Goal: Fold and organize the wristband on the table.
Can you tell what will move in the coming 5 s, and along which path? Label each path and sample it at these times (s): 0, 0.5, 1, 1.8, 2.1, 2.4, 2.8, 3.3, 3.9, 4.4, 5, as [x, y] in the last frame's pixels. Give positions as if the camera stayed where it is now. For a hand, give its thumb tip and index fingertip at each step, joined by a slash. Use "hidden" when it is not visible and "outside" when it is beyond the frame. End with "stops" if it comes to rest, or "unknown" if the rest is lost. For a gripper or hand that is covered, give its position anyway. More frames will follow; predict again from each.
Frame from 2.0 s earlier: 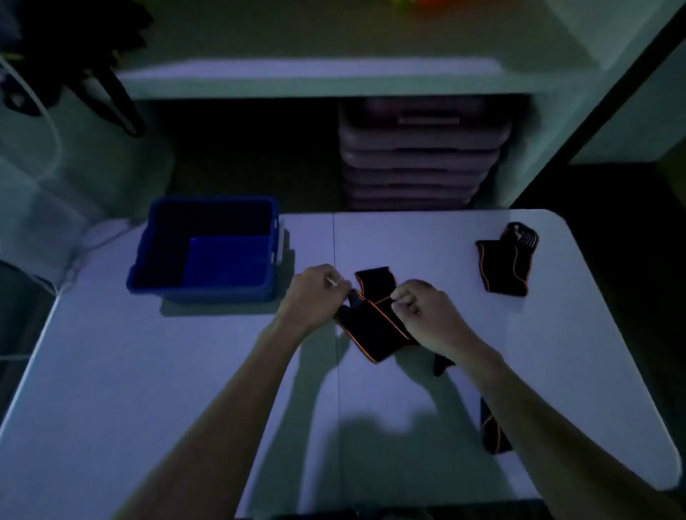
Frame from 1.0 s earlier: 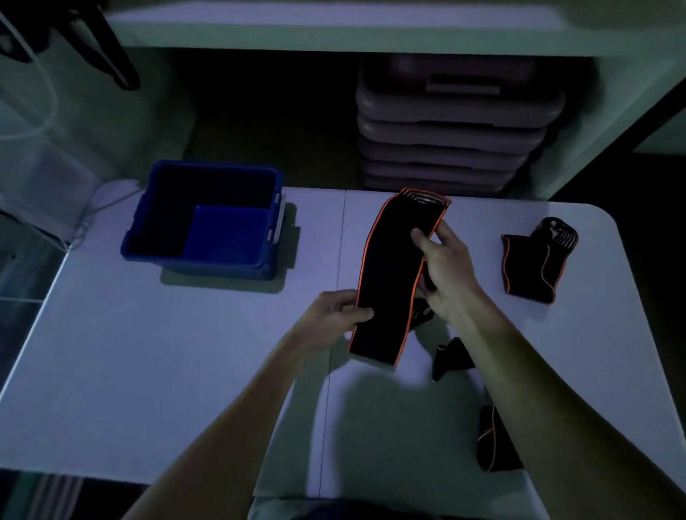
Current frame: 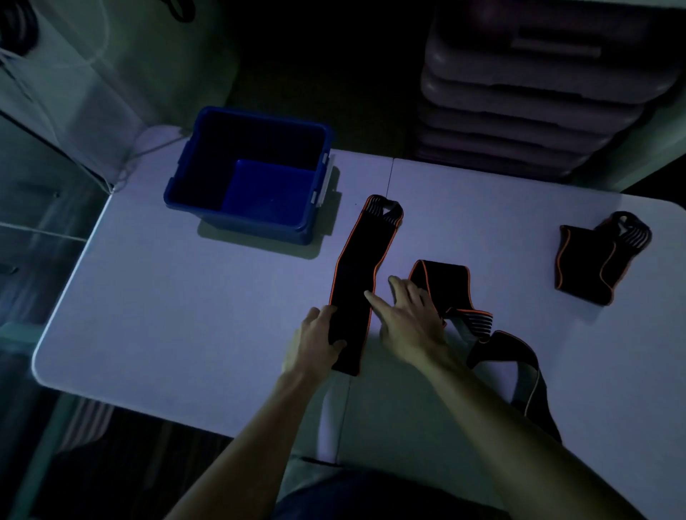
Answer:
black wristband with orange trim: [357, 281] [367, 290] [371, 208] [371, 208] [371, 208] [371, 208] [371, 208] [371, 208] [371, 208] [379, 200] [385, 206]
black wristband with orange trim: [448, 292] [448, 292] [441, 297] [420, 243] [419, 266] [400, 251] [376, 296] [370, 299] [369, 304] stops
left hand: [340, 343]/[334, 309] [335, 347]/[354, 320] [371, 364]/[380, 311] [410, 253]/[422, 263] [422, 274]/[424, 270] [397, 300]/[401, 300] [371, 341]/[350, 346] [363, 233]/[354, 228] [364, 218]/[363, 229] [366, 210]/[365, 206] [373, 208]/[380, 204]
right hand: [389, 321]/[372, 286] [394, 323]/[383, 293] [468, 321]/[467, 306] [456, 222]/[444, 220] [433, 224]/[425, 223] [421, 193]/[418, 185] [401, 247]/[394, 248] [389, 240]/[386, 233] [398, 224]/[398, 237] [392, 215]/[400, 209] [400, 216]/[394, 208]

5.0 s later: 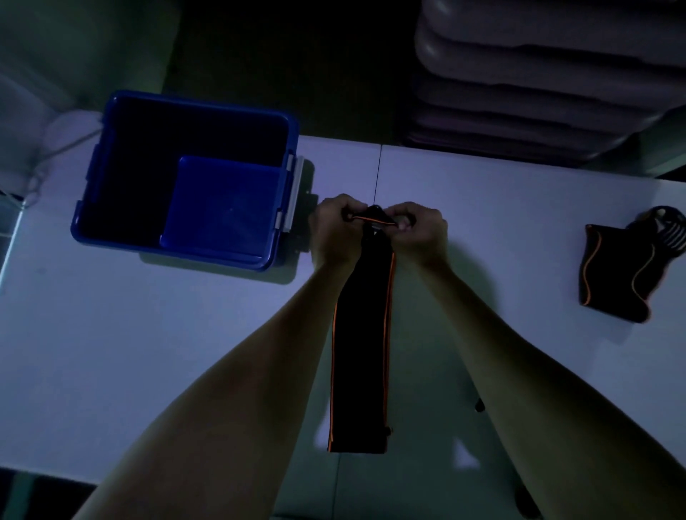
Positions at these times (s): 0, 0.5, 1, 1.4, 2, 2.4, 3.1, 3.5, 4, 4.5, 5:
black wristband with orange trim: [362, 332] [363, 329] [363, 330] [363, 328] [366, 336] [364, 338] [361, 352] [361, 356] [359, 358] [359, 351] [360, 335]
left hand: [359, 218]/[368, 213] [371, 224]/[366, 199] [359, 220]/[364, 216] [339, 270]/[346, 268] [335, 327]/[346, 329] [336, 348]/[340, 347] [328, 427]/[319, 417] [311, 451]/[346, 412] [336, 447]/[338, 417] [332, 407]/[333, 387] [336, 420]/[340, 390]
right hand: [393, 225]/[386, 215] [395, 232]/[397, 223] [388, 221]/[393, 213] [408, 267]/[398, 264] [411, 330]/[393, 329] [402, 347]/[383, 338] [360, 477]/[360, 437] [367, 469]/[357, 432] [366, 455]/[361, 433] [365, 433]/[366, 398] [366, 422]/[357, 390]

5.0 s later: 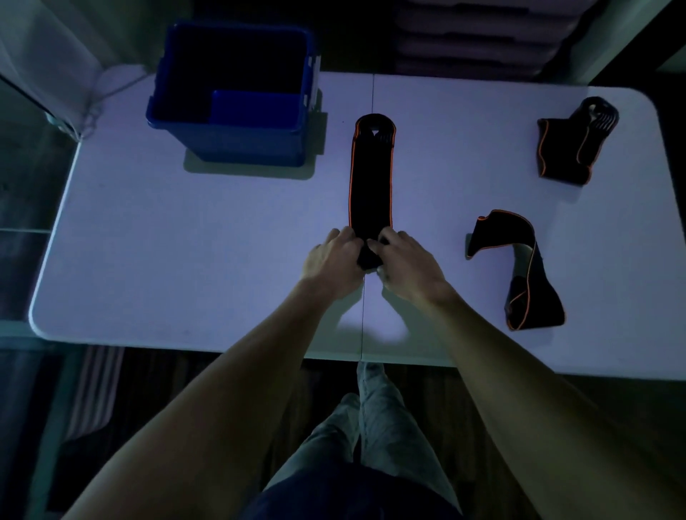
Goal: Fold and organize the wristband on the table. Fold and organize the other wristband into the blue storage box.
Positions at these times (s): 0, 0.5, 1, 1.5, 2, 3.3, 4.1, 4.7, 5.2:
black wristband with orange trim: [372, 195] [371, 196] [371, 192] [373, 186] [373, 184] [377, 156] [371, 179] [248, 239] [258, 232]
left hand: [358, 263]/[359, 246] [363, 269]/[360, 248] [367, 257]/[361, 251] [366, 227]/[363, 219] [365, 215]/[360, 201] [367, 166]/[362, 150] [371, 152]/[358, 175] [233, 222]/[216, 227] [244, 225]/[222, 199]
right hand: [382, 271]/[372, 248] [389, 254]/[371, 233] [375, 256]/[377, 241] [378, 225]/[386, 216] [385, 251]/[384, 210] [379, 171]/[382, 158] [373, 168]/[388, 159] [248, 249]/[259, 243] [280, 241]/[293, 228]

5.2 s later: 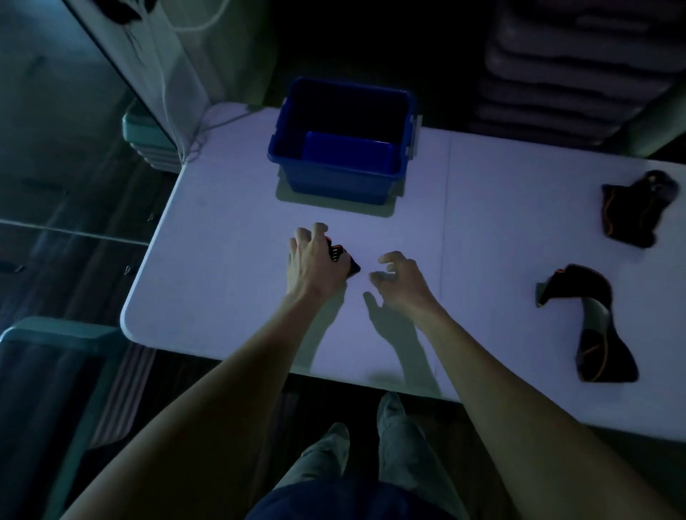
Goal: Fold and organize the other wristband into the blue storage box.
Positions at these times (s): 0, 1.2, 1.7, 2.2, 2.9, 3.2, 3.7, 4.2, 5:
black wristband with orange trim: [341, 261] [321, 266] stops
black wristband with orange trim: [597, 319] [576, 291] [577, 276] [499, 270] [497, 266] [496, 263] [500, 236] stops
black wristband with orange trim: [636, 210] [636, 210] [636, 210] [636, 210] [636, 210] [636, 210] [634, 208] [653, 217] [631, 233]
left hand: [344, 254]/[325, 230] [562, 261]/[562, 259] [571, 261]/[562, 269] [512, 262]/[501, 270] [501, 279]/[495, 264] [505, 272]/[500, 253] [603, 230]/[583, 217] [635, 217]/[636, 214] [636, 240]/[615, 231]
right hand: [372, 273]/[380, 261] [636, 296]/[637, 290] [669, 230]/[661, 250] [577, 250]/[566, 248] [542, 291]/[536, 280] [550, 287]/[541, 277] [631, 230]/[648, 218] [678, 247]/[685, 230] outside

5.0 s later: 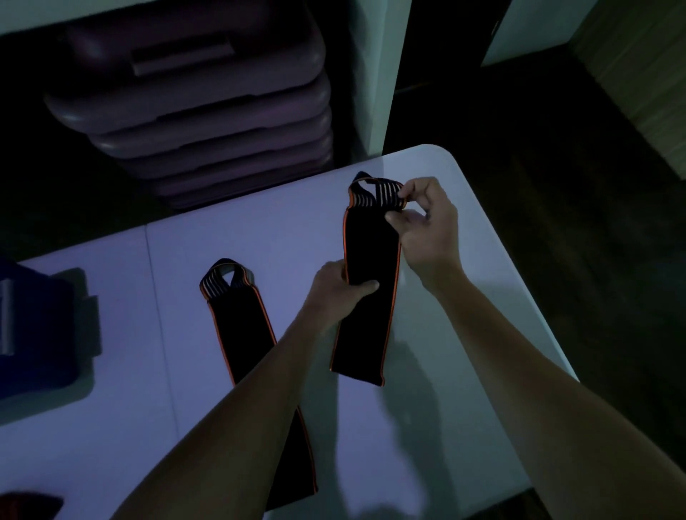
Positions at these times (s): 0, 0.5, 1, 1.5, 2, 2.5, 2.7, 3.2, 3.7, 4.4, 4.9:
black wristband with orange trim: [247, 338] [247, 338] [247, 338] [247, 338] [247, 338] [220, 262] [218, 263] hidden hidden hidden hidden
black wristband with orange trim: [370, 279] [308, 330] [263, 408] [251, 390] [256, 383] [254, 380] [254, 378] [251, 382] [252, 391] [245, 414] [244, 403]
left hand: [377, 285]/[364, 273] [308, 353]/[314, 351] [254, 422]/[251, 428] [226, 392]/[221, 394] [201, 289]/[203, 283] [204, 279]/[201, 282] [205, 273]/[202, 275] [227, 368]/[232, 373] [242, 431]/[249, 431] outside/[269, 470] [271, 519]/[271, 486]
right hand: [394, 223]/[399, 203] [315, 254]/[318, 227] [254, 329]/[253, 306] [248, 300]/[243, 285] [256, 269]/[247, 268] [237, 266]/[240, 262] [233, 262]/[235, 260] [285, 350]/[283, 356] [311, 407]/[306, 418] [331, 461]/[287, 440] [297, 500]/[292, 464]

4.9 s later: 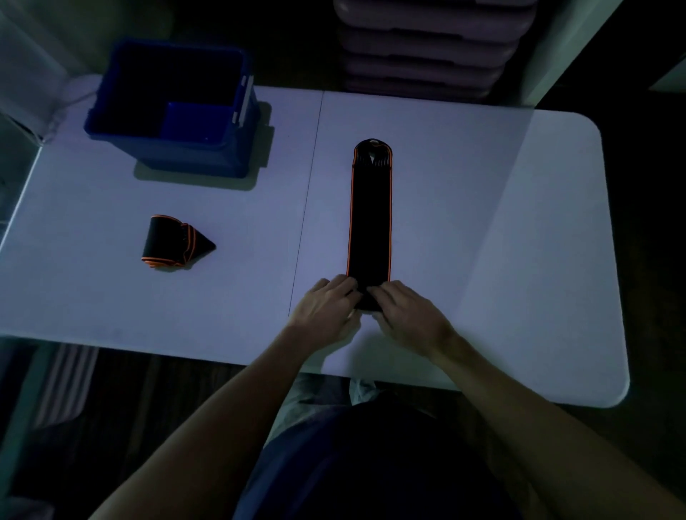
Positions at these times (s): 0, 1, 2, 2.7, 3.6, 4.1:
black wristband with orange trim: [371, 227] [371, 215] [373, 200] [374, 181] [372, 163] [372, 163]
left hand: [355, 313]/[354, 300] [357, 274]/[354, 271] [364, 237]/[358, 231] [364, 214]/[356, 199] [366, 167]/[352, 186] [363, 156]/[346, 171]
right hand: [376, 310]/[376, 292] [374, 296]/[376, 273] [375, 275]/[380, 245] [384, 204]/[391, 198] [385, 169]/[396, 169] [374, 170]/[383, 164]

